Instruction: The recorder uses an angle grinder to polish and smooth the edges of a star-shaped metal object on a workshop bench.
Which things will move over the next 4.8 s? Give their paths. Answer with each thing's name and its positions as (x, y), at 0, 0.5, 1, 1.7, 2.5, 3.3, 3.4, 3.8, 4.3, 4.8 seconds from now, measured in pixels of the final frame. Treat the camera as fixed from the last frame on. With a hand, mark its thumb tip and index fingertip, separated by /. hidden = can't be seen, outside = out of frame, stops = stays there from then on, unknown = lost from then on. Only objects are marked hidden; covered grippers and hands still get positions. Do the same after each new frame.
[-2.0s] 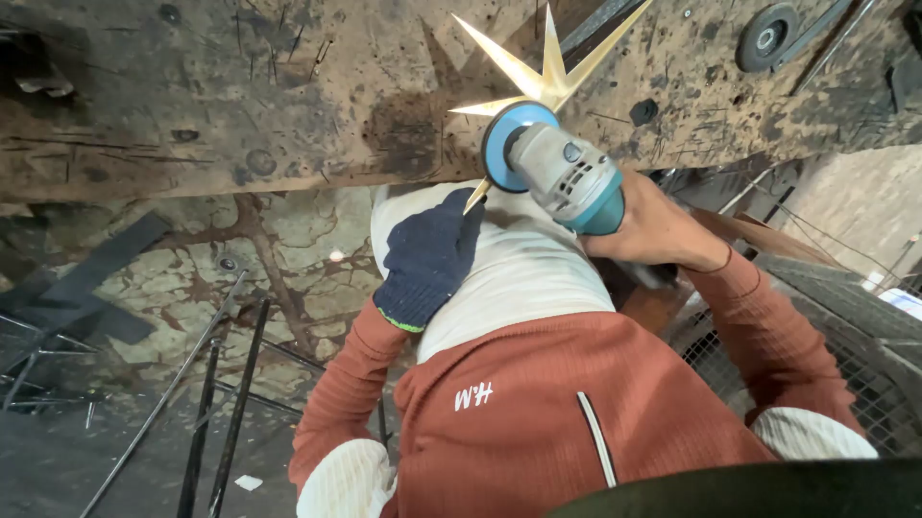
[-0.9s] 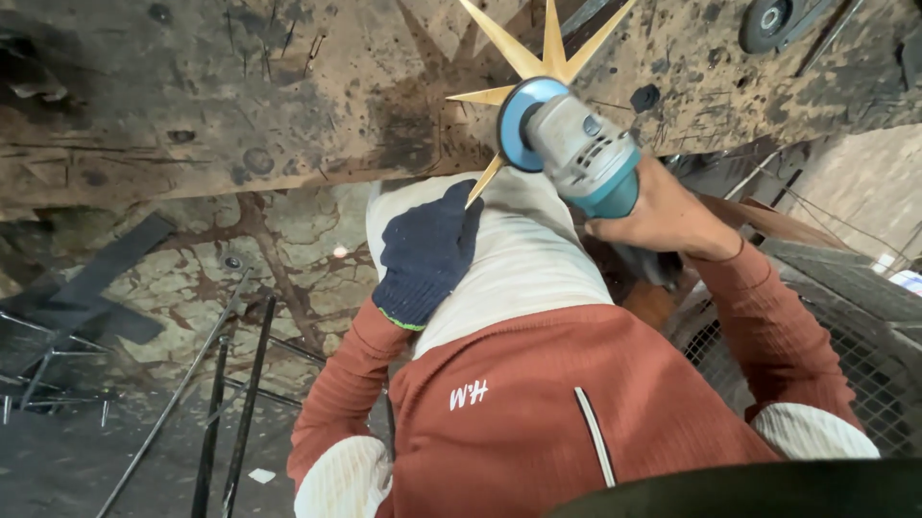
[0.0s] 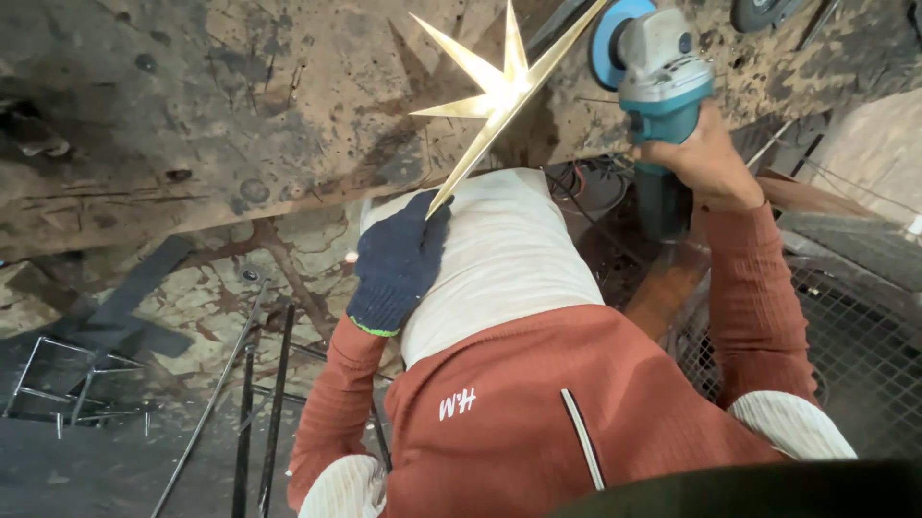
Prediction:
brass star-shaped metal piece: (506, 98) (507, 96) (508, 98) (489, 70) outside (470, 88) (468, 93) (470, 88) (467, 88) (475, 89)
teal angle grinder with blue disc: (663, 108) (608, 146) (633, 113) (664, 135) (670, 143) (644, 151) (643, 149) (647, 144) (647, 103) (644, 87)
left hand: (444, 215)/(440, 195) (445, 211)/(438, 189) (435, 207)/(437, 187) (384, 144)/(386, 152) (497, 56)/outside (423, 182)/(403, 147) (424, 171)/(405, 141) (422, 135)/(405, 108) (423, 136)/(386, 129) (437, 143)/(402, 129)
right hand: (639, 151)/(651, 111) (596, 200)/(601, 136) (613, 171)/(614, 121) (635, 172)/(645, 127) (640, 177)/(645, 144) (617, 193)/(636, 151) (613, 192)/(633, 145) (618, 185)/(636, 143) (618, 150)/(624, 113) (623, 139)/(630, 95)

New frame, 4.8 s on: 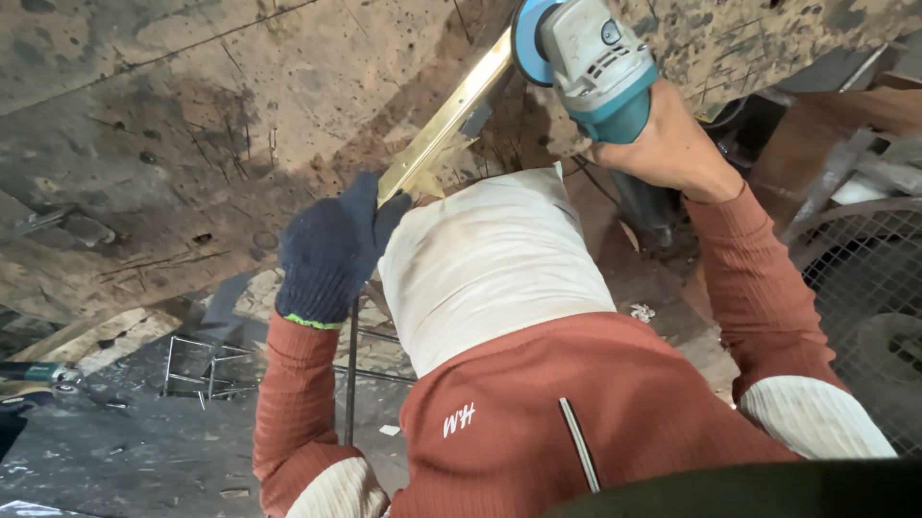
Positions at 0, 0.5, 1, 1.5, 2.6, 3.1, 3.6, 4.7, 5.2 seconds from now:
brass star-shaped metal piece: (434, 138) (444, 136) (447, 143) (447, 136) (410, 140) (401, 142) (401, 137) (397, 135) (394, 125)
teal angle grinder with blue disc: (608, 89) (616, 63) (585, 82) (590, 87) (615, 70) (546, 110) (621, 59) (498, 133) (657, 52)
left hand: (407, 201)/(376, 192) (421, 207)/(383, 212) (430, 203)/(394, 208) (422, 196)/(386, 205) (384, 176)/(355, 187) (382, 168)/(355, 182) (377, 166)/(356, 182) (381, 164)/(364, 169) (370, 167)/(356, 174)
right hand: (596, 149)/(596, 100) (619, 132)/(611, 86) (601, 151)/(587, 96) (597, 153)/(581, 100) (600, 129)/(600, 89) (548, 162)/(543, 81) (595, 114)/(620, 41) (513, 184)/(520, 95) (625, 99)/(655, 48)

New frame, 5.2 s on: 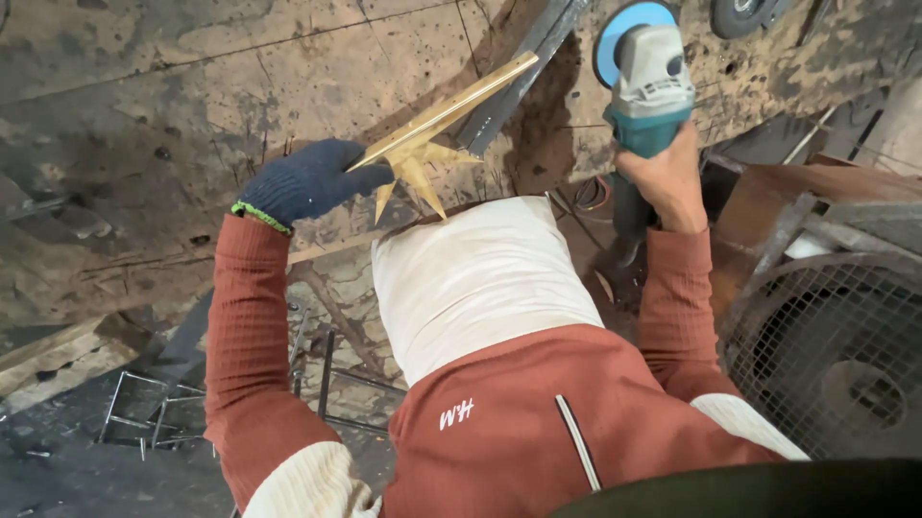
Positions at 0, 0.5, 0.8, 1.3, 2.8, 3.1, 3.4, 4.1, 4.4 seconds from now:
brass star-shaped metal piece: (413, 141) (441, 141) (453, 151) (446, 208) (454, 217) (455, 210) (455, 209) (439, 144) (378, 131)
teal angle grinder with blue disc: (648, 112) (612, 154) (589, 187) (554, 218) (602, 176) (588, 194) (598, 175) (558, 215) (588, 187)
left hand: (387, 174)/(368, 181) (403, 210)/(386, 184) (422, 233)/(396, 226) (440, 251)/(417, 255) (446, 257)/(425, 261) (447, 251)/(425, 255) (446, 251)/(426, 255) (425, 226)/(403, 226) (382, 204)/(356, 209)
right hand: (619, 148)/(646, 109) (583, 199)/(610, 151) (572, 240)/(571, 198) (556, 272)/(544, 204) (586, 229)/(584, 182) (574, 252)/(571, 200) (581, 235)/(575, 195) (561, 267)/(547, 210) (573, 234)/(574, 189)

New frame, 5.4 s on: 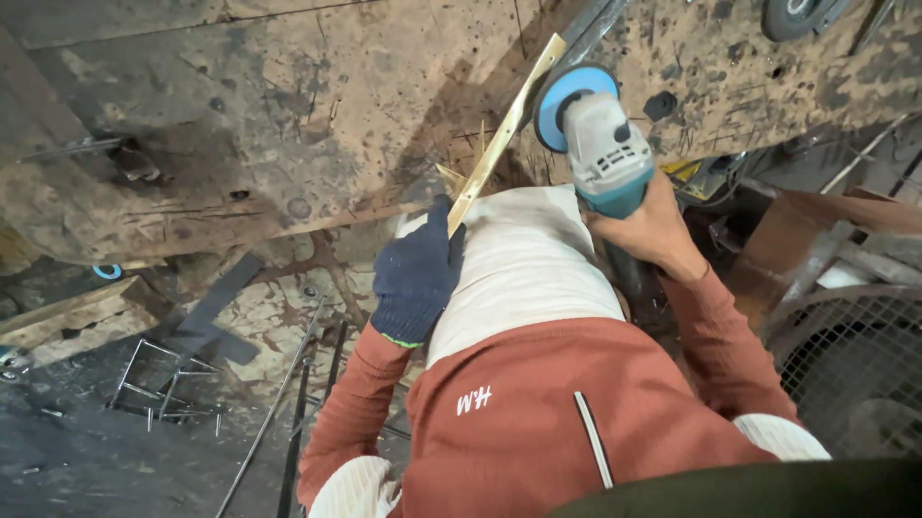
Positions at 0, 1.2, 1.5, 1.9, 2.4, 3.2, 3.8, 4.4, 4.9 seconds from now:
brass star-shaped metal piece: (478, 173) (482, 199) (482, 195) (480, 166) (464, 133) (458, 121) (410, 162) (418, 198) (432, 206)
teal angle grinder with blue disc: (612, 173) (611, 165) (592, 179) (651, 139) (640, 154) (640, 113) (732, 53) (708, 30) (757, 95)
left hand: (462, 231)/(442, 199) (461, 243)/(449, 211) (460, 241)/(450, 209) (453, 232)/(440, 205) (448, 209)/(430, 189) (449, 193)/(426, 185) (428, 215)/(405, 204) (457, 248)/(447, 234) (466, 249)/(457, 248)
right hand: (587, 214)/(614, 164) (591, 206)/(605, 147) (580, 222)/(593, 149) (617, 181)/(655, 132) (616, 194)/(642, 155) (627, 153)/(644, 93) (696, 87)/(754, 37) (679, 70)/(709, 34) (620, 97)/(651, 40)

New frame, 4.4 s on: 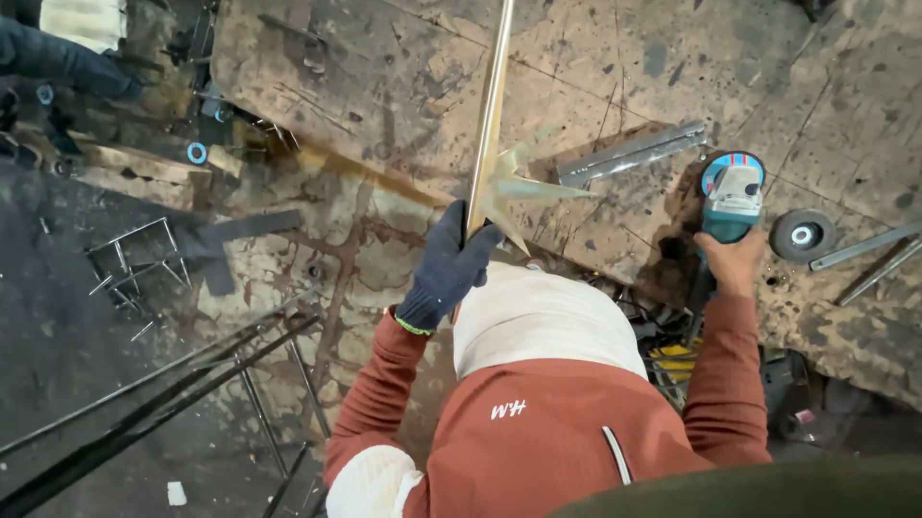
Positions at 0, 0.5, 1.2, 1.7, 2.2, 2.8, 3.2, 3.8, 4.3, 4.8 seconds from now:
brass star-shaped metal piece: (491, 181) (498, 193) (502, 204) (505, 208) (514, 236) (538, 296) (573, 323) (618, 321) (632, 325) (628, 315)
teal angle grinder with blue disc: (729, 213) (756, 250) stops
left hand: (498, 232)/(494, 222) (504, 237)/(496, 236) (494, 248)/(498, 244) (498, 248)/(498, 240) (475, 278)/(492, 266) (474, 328)/(499, 317) (508, 354)/(535, 331) (548, 351)/(566, 335) (555, 369)/(554, 353) (555, 360)/(548, 342)
right hand: (697, 233)/(728, 221) (655, 210)/(693, 181) (573, 193)/(568, 181) (569, 173)/(590, 147) (612, 213)/(620, 196) (641, 308)/(659, 289) (674, 334)/(688, 315) (718, 332)/(736, 321) (717, 329)/(736, 313) (697, 313)/(726, 301)

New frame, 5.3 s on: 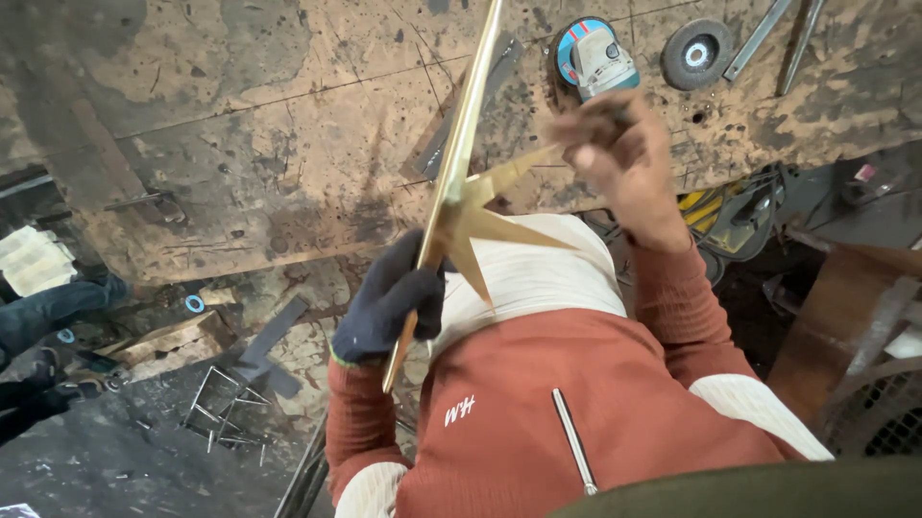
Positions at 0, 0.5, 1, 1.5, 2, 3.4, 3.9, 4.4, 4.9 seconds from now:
brass star-shaped metal piece: (452, 216) (430, 149) (436, 152) (437, 147) (441, 145) (412, 156) (412, 156) (441, 143) (450, 153)
teal angle grinder with blue disc: (605, 78) (608, 98) (608, 94) (605, 91) (620, 117) (597, 115) (579, 150) (567, 182) (543, 187)
left hand: (430, 277)/(449, 263) (422, 191)/(432, 184) (447, 188)/(427, 181) (435, 206)/(410, 206) (436, 203)/(411, 203) (611, 228)/(607, 182) (413, 201)/(366, 177) (427, 196)/(430, 193) (423, 197)/(413, 185)
right hand: (568, 158)/(579, 121) (593, 152)/(641, 107) (593, 137)/(632, 108) (584, 128)/(618, 89) (596, 150)/(627, 117) (569, 163)/(563, 123) (558, 192)/(574, 152) (540, 218)/(567, 190) (524, 221)/(537, 189)

